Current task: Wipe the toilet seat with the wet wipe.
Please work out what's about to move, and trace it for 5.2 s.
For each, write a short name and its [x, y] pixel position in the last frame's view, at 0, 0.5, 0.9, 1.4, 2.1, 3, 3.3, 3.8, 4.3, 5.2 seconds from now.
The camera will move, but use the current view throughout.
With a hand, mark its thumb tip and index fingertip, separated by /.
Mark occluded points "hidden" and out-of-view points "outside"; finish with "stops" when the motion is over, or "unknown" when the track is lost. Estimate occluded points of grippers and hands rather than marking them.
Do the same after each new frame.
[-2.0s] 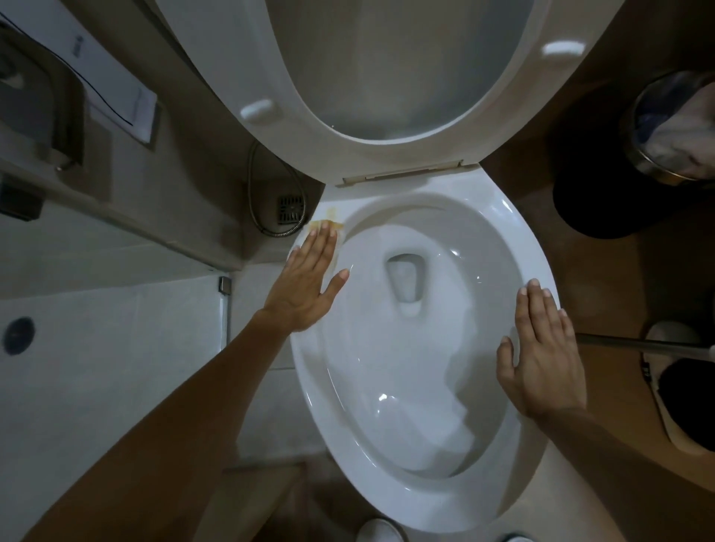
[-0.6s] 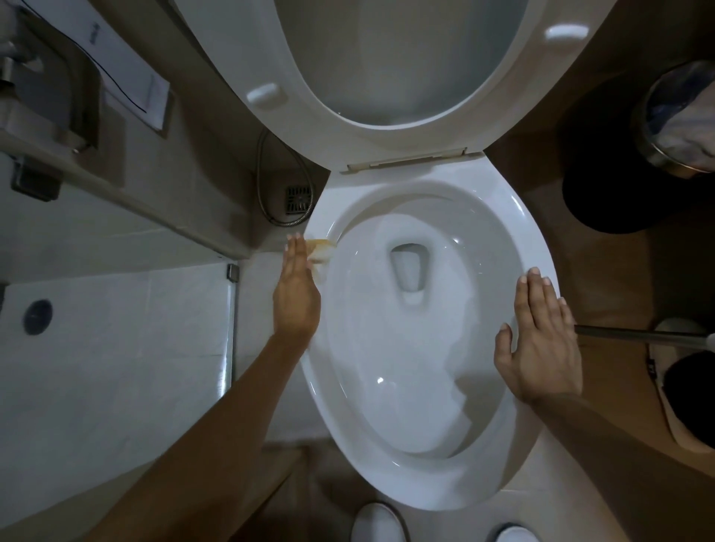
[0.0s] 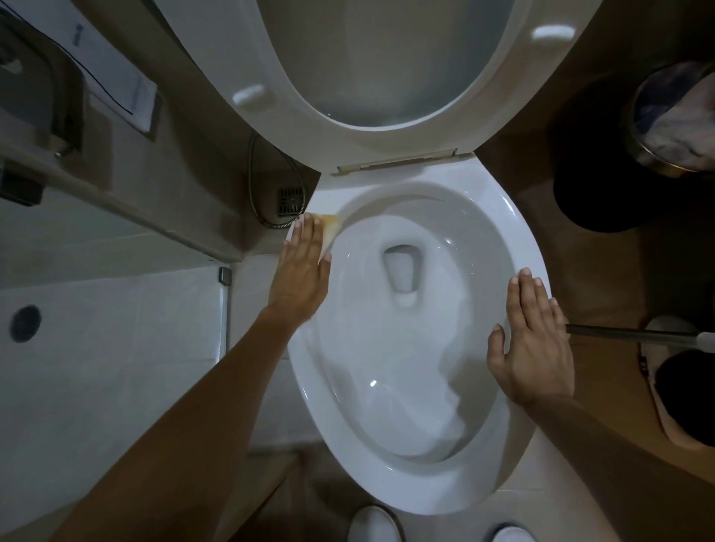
stained white wet wipe: [322, 228] [343, 203] [331, 216] [340, 209] [345, 209] [354, 206] [320, 250] [314, 264] [311, 311] [313, 350]
left hand: [324, 252]/[313, 219] [347, 231]/[343, 194] [333, 242]/[329, 204] [346, 234]/[340, 197] [360, 237]/[371, 195] [359, 241]/[372, 201] [334, 285]/[344, 256] [328, 299]/[331, 280] [323, 330]/[328, 305] [327, 377]/[326, 352]

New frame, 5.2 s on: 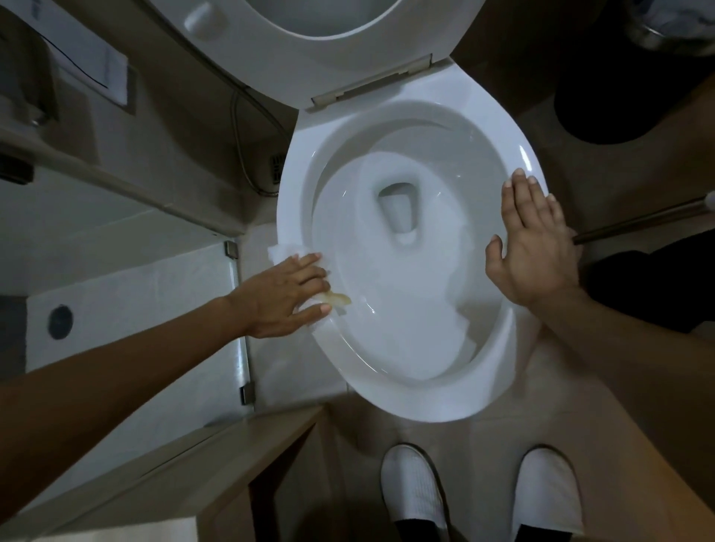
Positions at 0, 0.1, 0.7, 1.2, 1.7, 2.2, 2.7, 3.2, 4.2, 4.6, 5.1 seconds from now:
stained white wet wipe: [313, 286] [316, 294] [313, 290] [344, 347] [391, 379] [463, 381] [410, 395] [329, 303] [305, 171] [308, 227] [271, 220]
left hand: [328, 307]/[328, 290] [330, 316]/[333, 299] [329, 300]/[326, 291] [366, 355]/[364, 338] [417, 397]/[402, 366] [490, 423]/[464, 360] [420, 445]/[414, 384] [333, 324]/[326, 284] [305, 184]/[283, 152] [298, 247]/[288, 211] [245, 243]/[233, 197]

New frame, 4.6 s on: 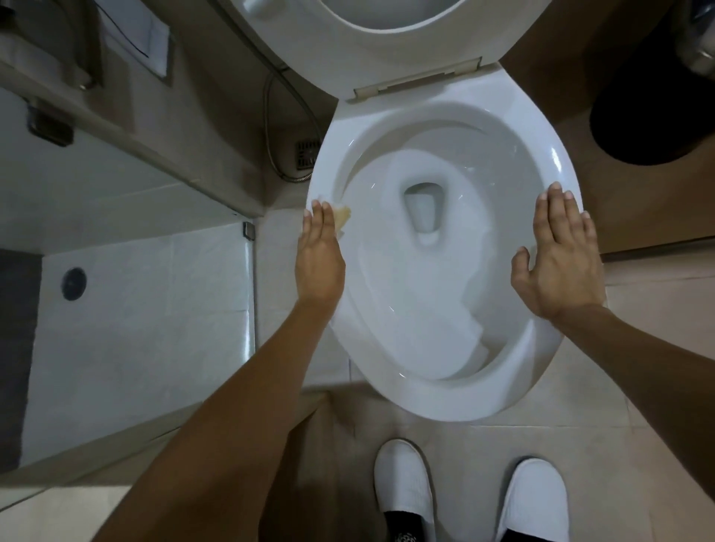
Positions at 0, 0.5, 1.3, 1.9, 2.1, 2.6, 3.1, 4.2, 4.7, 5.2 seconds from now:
stained white wet wipe: [336, 218] [308, 209] hidden hidden hidden hidden hidden [423, 372] [433, 392] [439, 391]
white toilet seat with lid: [393, 22] [393, 22] [393, 22] outside outside outside outside [432, 184] stops
left hand: [325, 237]/[319, 200] [281, 228]/[274, 182] unknown

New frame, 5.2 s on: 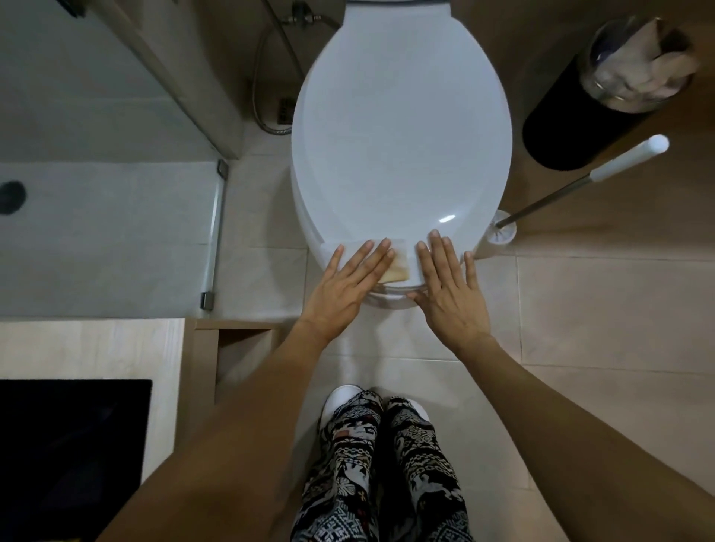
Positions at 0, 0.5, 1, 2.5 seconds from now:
stained white wet wipe: [387, 264] [385, 253] [335, 101] outside
white toilet seat with lid: [401, 145] [389, 156] stops
left hand: [344, 285]/[390, 248] [349, 253]/[365, 212] [285, 120]/[282, 68] outside
right hand: [414, 287]/[425, 241] [439, 264]/[449, 221] [459, 91]/[478, 23] outside

